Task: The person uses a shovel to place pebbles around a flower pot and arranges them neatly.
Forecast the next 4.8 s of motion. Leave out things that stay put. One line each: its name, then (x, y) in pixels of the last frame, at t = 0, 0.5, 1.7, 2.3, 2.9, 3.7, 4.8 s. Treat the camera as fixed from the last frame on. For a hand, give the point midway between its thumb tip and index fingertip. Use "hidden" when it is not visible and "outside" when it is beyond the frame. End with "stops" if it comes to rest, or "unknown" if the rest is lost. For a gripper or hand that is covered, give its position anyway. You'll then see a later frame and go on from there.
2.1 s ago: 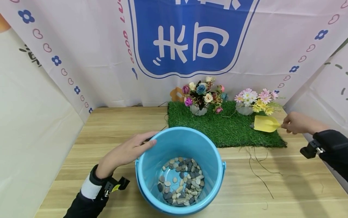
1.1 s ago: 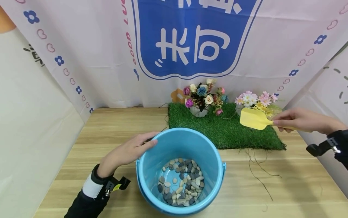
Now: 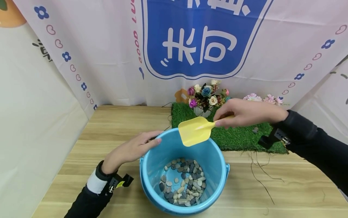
yellow plastic shovel: (198, 130) (187, 140) (175, 161) (175, 167) (174, 171) (173, 180) (175, 182)
whitish round pebble: (169, 183) (169, 183) (169, 183) (169, 183) (169, 183) (165, 194) (167, 196)
right hand: (212, 126) (200, 134) (181, 150) (178, 156) (178, 161) (182, 167) (183, 168)

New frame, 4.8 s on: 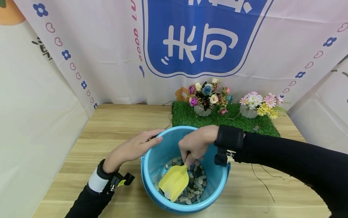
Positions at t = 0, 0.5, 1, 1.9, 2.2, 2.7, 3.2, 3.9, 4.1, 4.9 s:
yellow plastic shovel: (176, 180) (176, 179) (176, 177) (188, 158) (193, 147) (204, 136) (220, 129) (252, 123) (257, 125) (265, 129)
whitish round pebble: (167, 194) (167, 194) (166, 192) (174, 169) (178, 157) (188, 142) (204, 133) (237, 121) (243, 122) (250, 126)
right hand: (184, 166) (187, 162) (190, 160) (203, 146) (209, 139) (221, 132) (235, 128) (269, 129) (274, 132) (277, 136)

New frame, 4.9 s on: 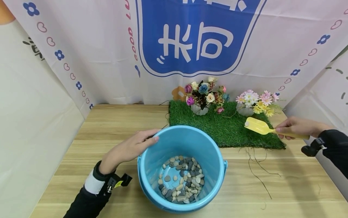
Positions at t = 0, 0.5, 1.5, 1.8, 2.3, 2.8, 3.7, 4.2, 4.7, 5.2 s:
yellow plastic shovel: (261, 127) (263, 127) (262, 127) (263, 127) (265, 121) (242, 119) (196, 142) (182, 153) (176, 156) (174, 161)
right hand: (273, 134) (271, 132) (272, 131) (273, 128) (276, 127) (259, 126) (209, 139) (193, 145) (182, 146) (177, 150)

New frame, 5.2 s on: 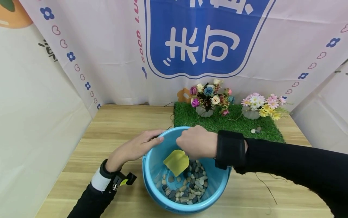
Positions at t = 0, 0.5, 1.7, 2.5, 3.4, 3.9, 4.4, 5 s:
yellow plastic shovel: (178, 161) hidden (179, 174) (177, 172) (175, 171) (175, 173) (175, 175) (176, 179)
gray oval pebble: (171, 179) (171, 179) hidden hidden hidden hidden (170, 186) (168, 189)

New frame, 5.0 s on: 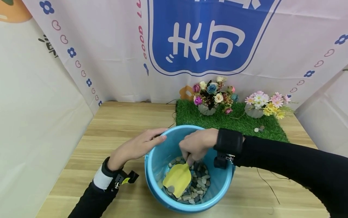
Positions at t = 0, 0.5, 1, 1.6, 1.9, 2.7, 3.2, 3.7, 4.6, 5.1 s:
yellow plastic shovel: (179, 178) (181, 181) (181, 180) (181, 177) (183, 170) (207, 142) (233, 124) (251, 120) (264, 124) (266, 127)
gray oval pebble: (171, 189) (173, 193) (172, 193) (170, 190) (171, 182) (191, 148) (217, 126) (235, 119) (250, 120) (253, 123)
right hand: (187, 163) (189, 165) (191, 162) (195, 160) (200, 154) (222, 136) (248, 124) (267, 125) (279, 132) (276, 134)

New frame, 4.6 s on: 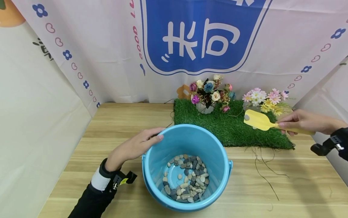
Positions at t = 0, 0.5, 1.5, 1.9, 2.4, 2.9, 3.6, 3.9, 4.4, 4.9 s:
yellow plastic shovel: (261, 122) (264, 124) (266, 126) (267, 127) (268, 125) (240, 117) (191, 141) (184, 147) (179, 155) (177, 162)
gray oval pebble: (247, 117) (250, 121) (252, 124) (249, 126) stops
right hand: (276, 129) (274, 131) (275, 130) (277, 131) (280, 128) (255, 120) (204, 136) (198, 141) (186, 146) (182, 152)

